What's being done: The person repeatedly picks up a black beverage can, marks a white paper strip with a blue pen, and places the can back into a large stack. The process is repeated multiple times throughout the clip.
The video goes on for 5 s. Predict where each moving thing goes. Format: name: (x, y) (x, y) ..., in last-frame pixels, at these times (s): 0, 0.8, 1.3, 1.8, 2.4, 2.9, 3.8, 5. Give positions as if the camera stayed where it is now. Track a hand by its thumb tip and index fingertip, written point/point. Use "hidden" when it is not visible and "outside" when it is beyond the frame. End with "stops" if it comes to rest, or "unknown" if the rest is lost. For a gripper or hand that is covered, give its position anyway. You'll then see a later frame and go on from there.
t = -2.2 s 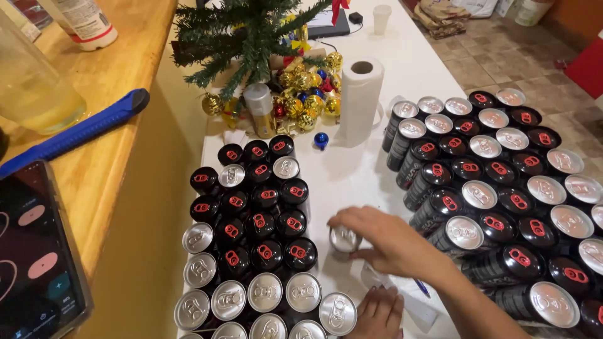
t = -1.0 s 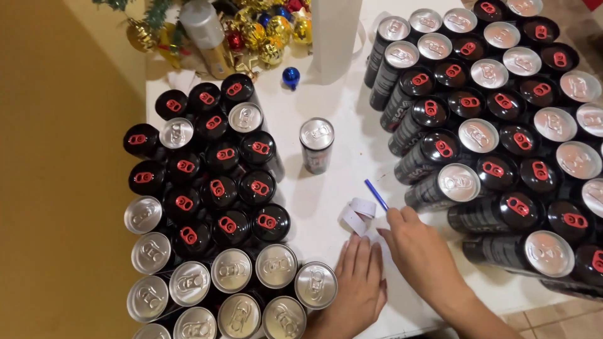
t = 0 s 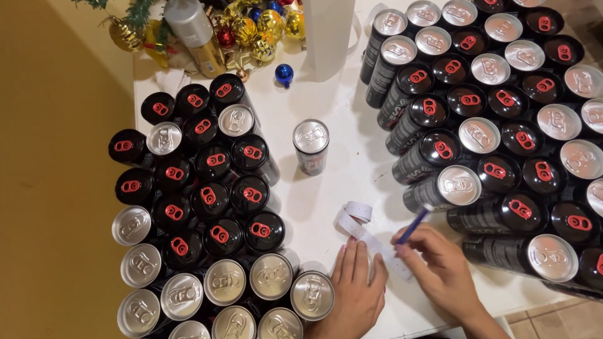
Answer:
blue pen: (412, 227) (420, 259) (419, 260) (419, 260) (419, 260) (421, 259) (421, 259) (430, 258)
right hand: (400, 248)/(395, 243) (379, 253)/(386, 256) (378, 253)/(387, 255) (378, 253)/(387, 255) (378, 253)/(387, 255) (379, 251)/(389, 256) (379, 249)/(388, 252) (388, 243)/(394, 249)

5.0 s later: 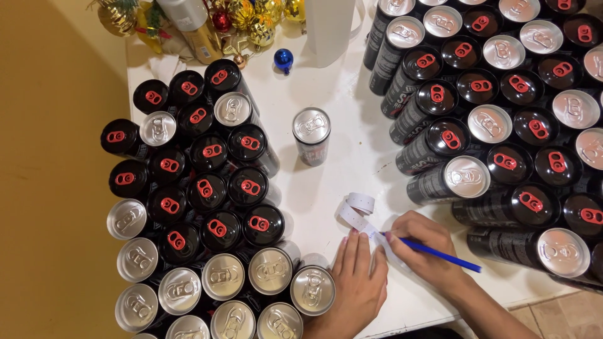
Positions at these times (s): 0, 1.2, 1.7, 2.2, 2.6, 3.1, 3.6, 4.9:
blue pen: (432, 251) (379, 223) stops
white paper label strip: (361, 219) (365, 221) (365, 221) (365, 221) (365, 223) stops
left hand: (384, 275)/(380, 249) (376, 271)/(384, 264) (373, 271)/(382, 266) (372, 273)/(380, 267) (375, 273)/(379, 268) (378, 275)/(378, 268) (374, 266)/(370, 274) (370, 259)/(370, 274)
right hand: (388, 235)/(395, 242) (390, 242)/(380, 225) (390, 242)/(387, 235) (392, 242)/(392, 244) (391, 244)/(387, 236) (393, 240)/(390, 233) (326, 162)/(323, 156) (321, 154)/(322, 147)

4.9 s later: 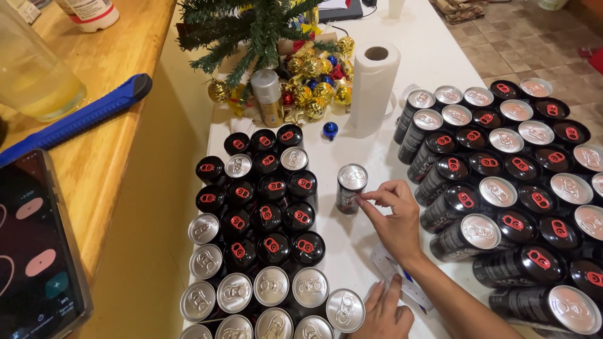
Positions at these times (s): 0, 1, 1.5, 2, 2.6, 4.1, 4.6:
right hand: (359, 200)/(361, 195) (356, 200)/(368, 196) (366, 197)/(378, 194) (362, 196)/(377, 196) (362, 197)/(376, 199) (364, 197)/(376, 200) (354, 201)/(372, 202)

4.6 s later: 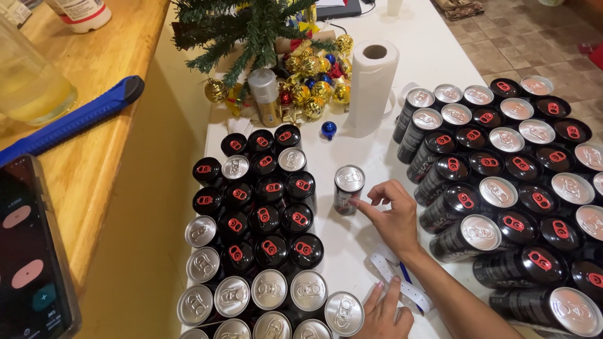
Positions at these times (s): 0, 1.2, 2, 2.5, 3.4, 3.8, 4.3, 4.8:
black can with silver top: (349, 189) (387, 235) (479, 277) (479, 270) (487, 270) stops
black can with silver top: (344, 314) (344, 314) (344, 314) (344, 314) (353, 233) (337, 173) (342, 172) (343, 172)
white paper label strip: (394, 276) (407, 290) (391, 272) stops
left hand: (394, 306)/(396, 320) (400, 319)/(401, 312) (406, 308)/(406, 308) (403, 315)/(406, 298) (405, 324)/(408, 297) (399, 309)/(402, 298) (402, 320)/(401, 293) (403, 320)/(404, 293)
right hand: (353, 201)/(371, 203) (371, 246)/(384, 209) (461, 295)/(483, 257) (470, 291)/(488, 252) (349, 249)/(359, 223) (335, 179)/(343, 160) (330, 187)/(364, 163) (412, 281)/(424, 276)

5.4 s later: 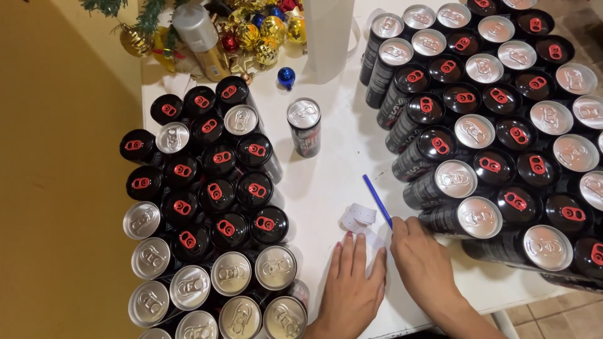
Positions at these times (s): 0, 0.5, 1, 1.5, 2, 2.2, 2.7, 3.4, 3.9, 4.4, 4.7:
blue pen: (380, 204) (414, 268) (404, 241) (401, 238) (401, 238) (401, 239) (400, 236) (399, 234) (400, 234) (400, 233) (405, 233)
left hand: (382, 280)/(384, 250) (377, 272)/(377, 254) (375, 267)/(377, 248) (374, 266)/(375, 248) (375, 267)/(375, 247) (375, 267)/(376, 247) (374, 266)/(376, 249) (375, 267)/(376, 253) (374, 267)/(376, 252) (377, 267)/(375, 252) (384, 275)/(380, 250)
right hand: (405, 246)/(398, 237) (376, 261)/(378, 254) (376, 247)/(382, 247) (376, 246)/(381, 248) (375, 247)/(381, 250) (376, 247)/(382, 249) (377, 245)/(381, 247) (377, 245)/(383, 247) (378, 245)/(384, 246) (378, 244)/(384, 247) (389, 243)/(396, 236)

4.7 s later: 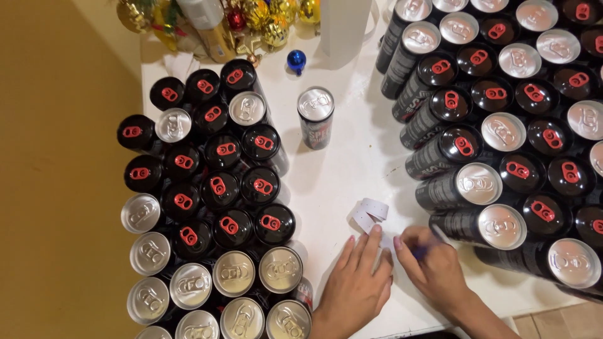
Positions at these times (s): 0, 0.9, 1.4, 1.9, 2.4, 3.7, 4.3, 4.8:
blue pen: (426, 247) (412, 243) (412, 243) (412, 243) (412, 243) (412, 243) (412, 243) hidden
white paper label strip: (371, 218) (382, 231) (381, 233) (380, 233) (375, 237) (366, 233) stops
left hand: (390, 276)/(388, 250) (395, 282)/(391, 273) (386, 285)/(385, 275) (386, 281)/(384, 272) (380, 279)/(379, 257) (378, 266)/(379, 258) stops
right hand: (398, 243)/(405, 236) (398, 256)/(393, 235) (395, 257)/(389, 242) (394, 253)/(392, 253) (384, 228)/(386, 225) (319, 130)/(327, 127) (321, 131)/(337, 120) (325, 126)/(340, 118)

